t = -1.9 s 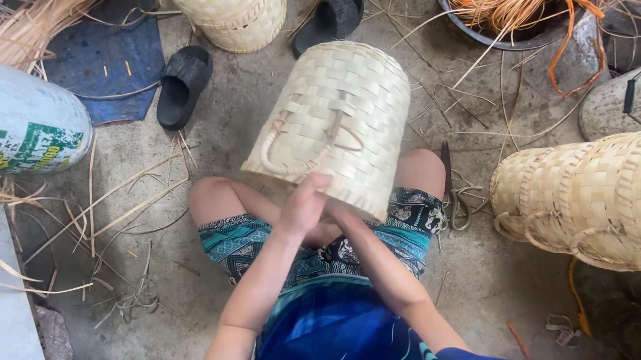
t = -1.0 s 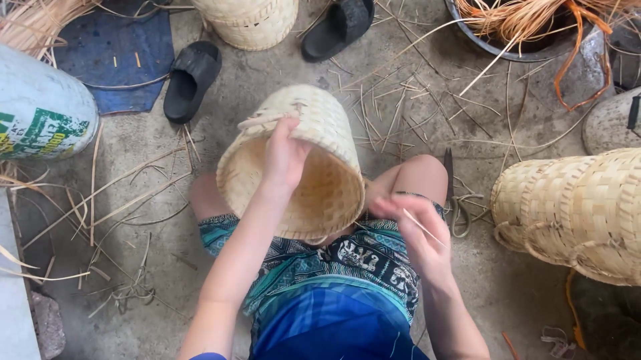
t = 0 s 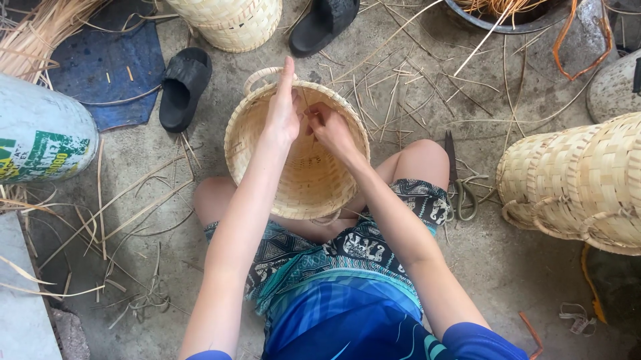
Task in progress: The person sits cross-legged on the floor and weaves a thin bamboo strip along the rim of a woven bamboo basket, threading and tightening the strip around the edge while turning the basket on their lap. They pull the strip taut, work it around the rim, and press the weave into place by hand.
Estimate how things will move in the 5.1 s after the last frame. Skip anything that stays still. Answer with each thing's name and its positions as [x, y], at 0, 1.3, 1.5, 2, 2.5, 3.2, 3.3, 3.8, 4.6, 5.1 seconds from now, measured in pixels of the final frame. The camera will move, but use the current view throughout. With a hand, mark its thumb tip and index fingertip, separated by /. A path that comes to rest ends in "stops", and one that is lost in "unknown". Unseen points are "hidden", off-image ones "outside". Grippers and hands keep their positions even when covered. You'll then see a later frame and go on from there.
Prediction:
woven bamboo basket with handles: [296, 150] [299, 148] [295, 147] [339, 161] [336, 183] [340, 181] [338, 179] [327, 175] [355, 215] [349, 197]
short thin bamboo binding strip: [304, 108] hidden hidden hidden [352, 153] [376, 164] [379, 174] [344, 218] [348, 260] [340, 238]
small metal weaving needle: hidden hidden hidden hidden hidden hidden [415, 58] [343, 182] hidden hidden
left hand: [286, 64]/[287, 76] [300, 72]/[309, 80] [296, 73]/[305, 78] [289, 126]/[314, 131] [306, 157]/[321, 167] [318, 157]/[333, 158] [313, 157]/[328, 153] [308, 164]/[319, 167] [361, 187]/[360, 161] [332, 220]/[359, 137]
right hand: [310, 115]/[307, 111] [319, 101]/[309, 107] [311, 114]/[310, 125] [329, 144]/[328, 135] [341, 179]/[338, 170] [451, 107]/[455, 67] [433, 111]/[432, 68] [370, 209]/[356, 190] [362, 171]/[351, 168] [343, 166]/[335, 164]

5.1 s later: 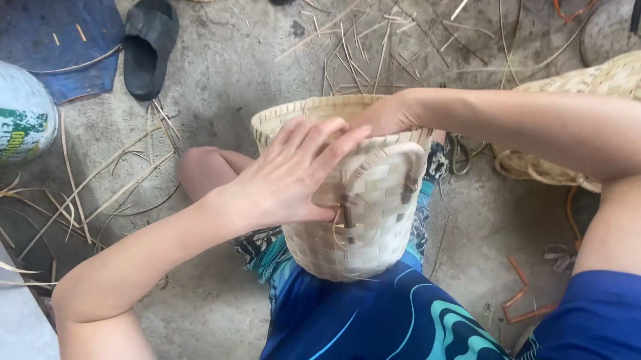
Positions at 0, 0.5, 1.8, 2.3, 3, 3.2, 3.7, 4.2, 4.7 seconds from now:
woven bamboo basket with handles: [347, 190] [358, 194] [268, 49] [312, 80] [313, 77] [311, 70] [304, 68] [301, 77] [309, 77]
short thin bamboo binding strip: [337, 230] [337, 192] [325, 115] [333, 132] hidden hidden hidden hidden hidden
small metal weaving needle: hidden [294, 91] [299, 41] hidden hidden hidden hidden hidden hidden
left hand: [331, 219]/[361, 129] [347, 201]/[363, 121] [303, 147]/[317, 130] [318, 157]/[324, 138] [321, 159]/[326, 144] [322, 157]/[328, 145] [319, 155]/[321, 146] [313, 160]/[321, 146] [328, 157]/[330, 143]
right hand: [336, 152]/[324, 146] [328, 122]/[335, 120] [316, 69]/[317, 72] [347, 131]/[355, 132] [348, 144]/[346, 141] [339, 147]/[335, 141] [338, 136]/[341, 136] [340, 131]/[343, 131] [327, 132]/[327, 128]

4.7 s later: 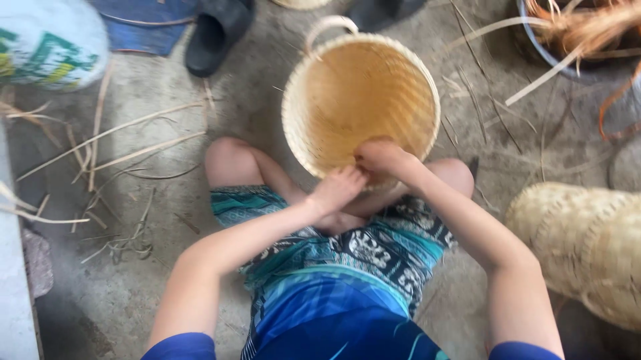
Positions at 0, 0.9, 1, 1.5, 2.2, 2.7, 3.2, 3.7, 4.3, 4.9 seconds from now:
woven bamboo basket with handles: [361, 108] [335, 100] [333, 102] [329, 99] [336, 98] [308, 74] [349, 106] [351, 107] [355, 106] [314, 76]
short thin bamboo binding strip: hidden [350, 130] [368, 127] [416, 109] [356, 141] [351, 149] [347, 155] [347, 160] [347, 143] [348, 137]
left hand: [354, 186]/[361, 174] [334, 130]/[336, 122] [325, 124]/[327, 117] [322, 123]/[321, 117] [325, 127]/[323, 118] [335, 160]/[339, 151] [340, 179]/[345, 168] [338, 179]/[341, 173] [336, 177]/[339, 172] [333, 139]/[336, 127]
right hand: [360, 162]/[360, 158] [373, 135]/[364, 130] [393, 131]/[383, 126] [396, 117]/[387, 117] [366, 155]/[365, 161] [363, 152]/[368, 144] [358, 124]/[355, 123] [348, 156]/[345, 155] [349, 154]/[349, 151] [375, 157]/[373, 150]

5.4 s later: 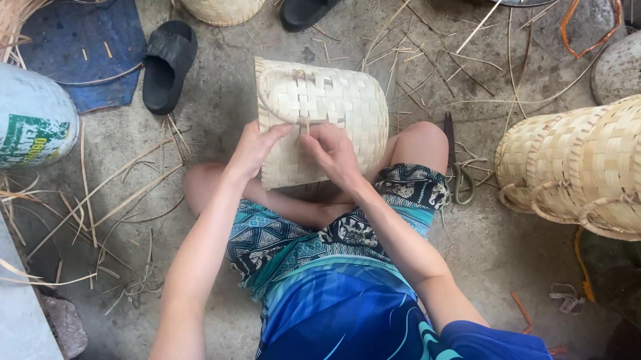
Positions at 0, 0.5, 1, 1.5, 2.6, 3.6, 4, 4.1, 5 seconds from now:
woven bamboo basket with handles: [320, 122] [301, 109] [318, 97] [318, 103] [314, 110] [334, 115] [332, 114] [331, 114] [315, 103]
short thin bamboo binding strip: [307, 125] [316, 119] [313, 145] [300, 152] [327, 149] [335, 148] [331, 145] stops
left hand: [288, 126]/[291, 119] [299, 138]/[299, 130] [316, 170]/[319, 160] [317, 169]/[317, 160] [317, 177]/[322, 159] [314, 178]/[321, 160] [311, 176]/[321, 162] stops
right hand: [308, 137]/[310, 138] [329, 117]/[324, 128] [317, 148]/[322, 145] [319, 145]/[318, 146] [332, 120]/[332, 111] [334, 149]/[336, 145] [334, 145]/[337, 144] [336, 145]/[338, 145] [339, 145]/[341, 138]

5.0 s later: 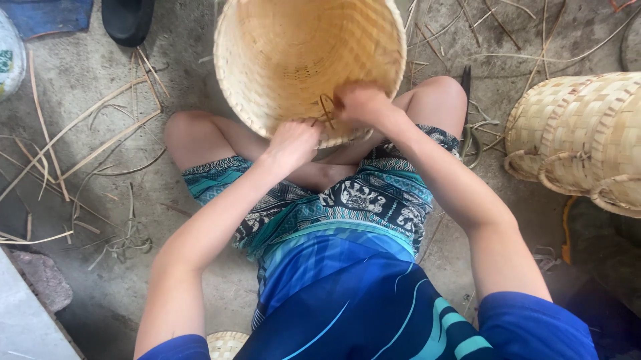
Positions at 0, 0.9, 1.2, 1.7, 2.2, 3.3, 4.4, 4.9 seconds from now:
woven bamboo basket with handles: [309, 62] [315, 73] [313, 71] [317, 67] [306, 69] [268, 53] [272, 44] [247, 23]
large metal scissors: [468, 118] [468, 118] [468, 118] [468, 118] [468, 118] [451, 142] [367, 123] [487, 97]
short thin bamboo binding strip: [327, 108] [325, 124] [326, 120] [327, 114] [334, 136] hidden hidden hidden
left hand: [307, 144]/[313, 130] [318, 147]/[328, 126] [328, 152]/[335, 115] [331, 151]/[334, 117] [334, 152]/[335, 112] [217, 58]/[229, 37] [307, 116]/[303, 99] [279, 115]/[273, 97]
right hand: [335, 113]/[336, 105] [324, 114]/[333, 111] [322, 113]/[331, 114] [346, 132]/[354, 128] [340, 168]/[346, 164] [439, 164]/[454, 164] [403, 121]/[420, 107] [463, 125]/[475, 133]

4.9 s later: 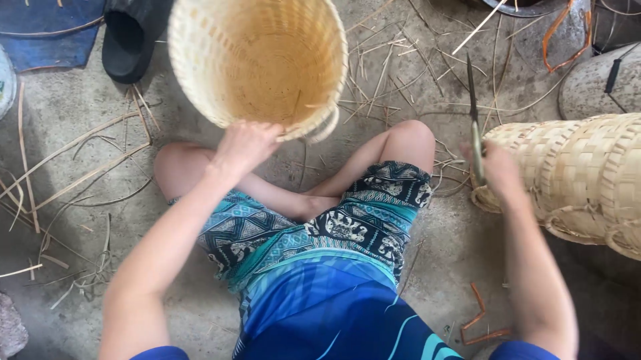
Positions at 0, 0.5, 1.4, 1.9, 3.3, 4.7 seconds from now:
woven bamboo basket with handles: [258, 60] [176, 44] [189, 59] stops
large metal scissors: [475, 125] [446, 158] stops
long thin bamboo strip: hidden hidden hidden hidden [402, 68] [326, 147]
left hand: [285, 140]/[280, 124] [255, 115]/[238, 117] [321, 86]/[320, 59] [380, 111]/[381, 101] [308, 47]/[313, 49] [141, 249]/[154, 246]
right hand: [454, 151]/[466, 158] [387, 114]/[389, 107] [345, 103]/[349, 101] [429, 127]/[427, 122] [447, 157]/[448, 155] [414, 98]/[391, 105]

